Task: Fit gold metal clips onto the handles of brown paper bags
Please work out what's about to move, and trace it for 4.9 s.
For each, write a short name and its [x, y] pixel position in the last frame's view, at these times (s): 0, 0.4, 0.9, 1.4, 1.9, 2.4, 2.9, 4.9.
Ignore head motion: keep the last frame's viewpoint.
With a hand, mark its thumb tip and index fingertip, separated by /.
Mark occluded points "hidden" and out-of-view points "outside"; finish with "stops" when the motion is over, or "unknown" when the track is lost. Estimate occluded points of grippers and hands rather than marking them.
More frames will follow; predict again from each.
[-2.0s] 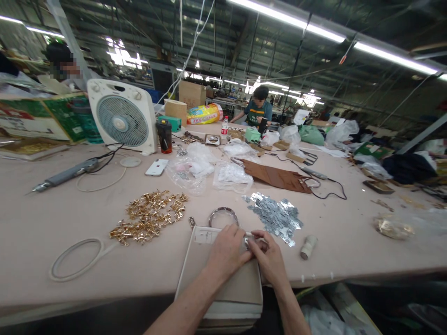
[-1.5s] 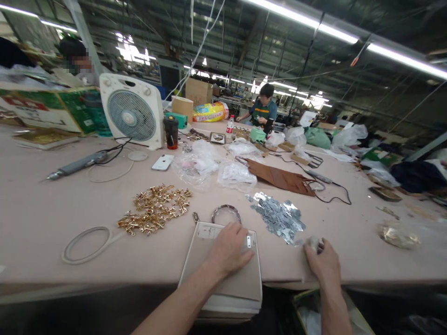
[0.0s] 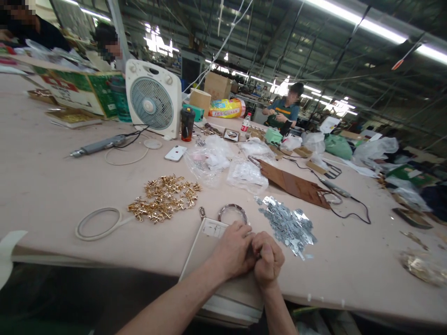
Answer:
gray wrapped pressing tool: [263, 242] [262, 250] [263, 247] [264, 244] [272, 248] [331, 273] [327, 272] [308, 264]
left hand: [257, 257]/[257, 245] [259, 264]/[258, 241] [258, 262]/[257, 243] [261, 264]/[256, 241] [259, 260]/[258, 239] [259, 255]/[259, 233] [258, 255]/[259, 233] [209, 241]/[209, 236]
right hand: [270, 240]/[261, 253] [281, 241]/[269, 253] [275, 226]/[266, 239] [279, 226]/[272, 239] [286, 231]/[276, 243] [341, 250]/[335, 250] [318, 261]/[314, 256] unknown

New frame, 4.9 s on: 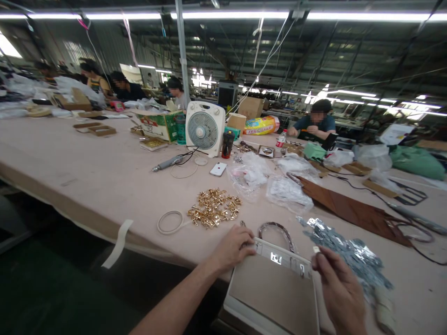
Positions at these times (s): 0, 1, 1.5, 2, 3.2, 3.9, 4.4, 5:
gray wrapped pressing tool: [383, 310] [383, 310] [383, 310] [383, 310] [383, 310] [386, 313] [286, 248] [257, 232]
left hand: [256, 253]/[256, 248] [262, 263]/[257, 240] [260, 260]/[257, 240] [257, 257]/[257, 240] [256, 258]/[257, 239] [249, 246]/[255, 240] stops

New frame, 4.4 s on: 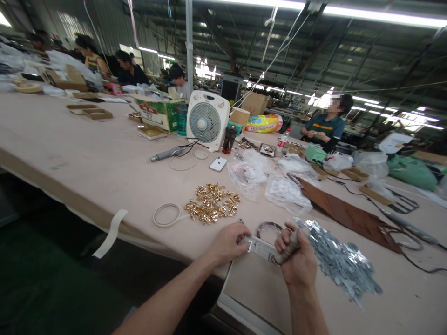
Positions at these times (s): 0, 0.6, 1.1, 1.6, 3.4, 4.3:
gray wrapped pressing tool: [286, 249] [256, 231] [261, 233] [267, 239] hidden hidden
left hand: [246, 246]/[253, 239] [247, 247]/[254, 238] [249, 247]/[255, 239] [248, 256]/[252, 240] [259, 274]/[256, 254] [256, 270]/[254, 250]
right hand: [299, 229]/[289, 227] [263, 209]/[257, 217] [271, 213]/[264, 220] [280, 219]/[272, 226] [263, 240]/[257, 252] [259, 235]/[252, 250]

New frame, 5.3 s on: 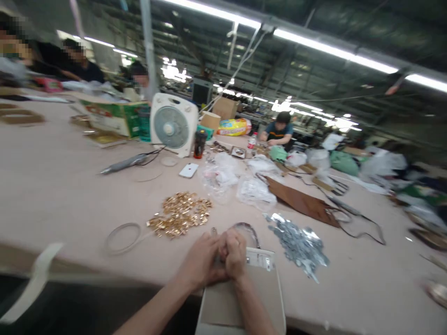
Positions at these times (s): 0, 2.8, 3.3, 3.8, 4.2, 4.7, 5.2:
beige handbag with ring handle: [239, 293] hidden hidden [243, 264] [239, 272] [232, 284] [231, 282]
strip of masking tape: [38, 281] [38, 281] [44, 270] [160, 259] [243, 252] [260, 264] hidden
left hand: [229, 272]/[230, 253] [175, 230]/[170, 217] [30, 254]/[35, 263] [95, 238]/[94, 241] [245, 254]/[243, 257] [258, 266]/[261, 270] [257, 278]/[257, 282]

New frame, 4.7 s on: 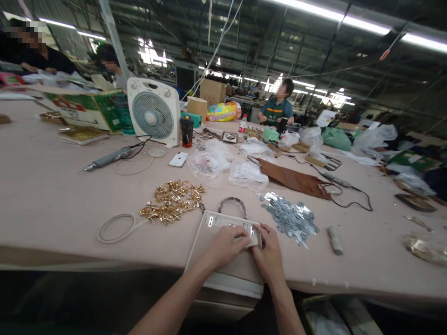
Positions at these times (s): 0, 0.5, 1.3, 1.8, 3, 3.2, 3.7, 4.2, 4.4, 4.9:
strip of masking tape: [251, 240] hidden hidden [244, 247] [247, 252] [249, 250] [246, 250] [243, 251] [242, 251] [239, 252]
left hand: [248, 242]/[251, 244] [248, 252]/[248, 255] [248, 249]/[253, 251] [245, 244]/[247, 249] [248, 248]/[251, 253] [249, 249]/[255, 251] [246, 255]/[253, 230] [240, 263]/[250, 225] [240, 263]/[251, 230] [239, 258]/[246, 251]
right hand: [255, 239]/[256, 226] [253, 252]/[250, 249] [254, 249]/[251, 251] [263, 257]/[260, 258] [252, 231]/[253, 228] [252, 228]/[252, 219] [258, 225]/[257, 220] [245, 255]/[240, 243] [246, 255]/[240, 245] [247, 255]/[241, 252]

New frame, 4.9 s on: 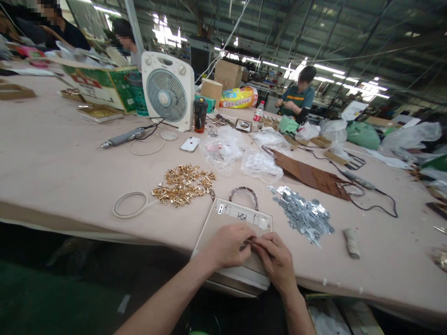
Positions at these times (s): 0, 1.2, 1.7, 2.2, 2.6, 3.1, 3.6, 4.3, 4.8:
strip of masking tape: [249, 241] [248, 243] [247, 241] [246, 240] [244, 226] hidden hidden hidden [250, 231]
small piece of masking tape: hidden hidden hidden hidden [273, 237] [246, 216] [243, 216] [240, 215] hidden
left hand: [249, 247]/[257, 241] [251, 241]/[252, 245] [251, 238]/[252, 243] [249, 232]/[248, 240] [245, 221]/[245, 229] [256, 268]/[257, 267] [256, 269]/[257, 268] [256, 261]/[261, 263] [251, 234]/[256, 214]
right hand: [258, 245]/[252, 241] [259, 246]/[254, 242] [256, 242]/[253, 241] [256, 247]/[250, 244] [274, 236]/[270, 231] [251, 216]/[249, 217] [242, 212]/[241, 215] [242, 208]/[242, 207] [266, 213]/[262, 210]

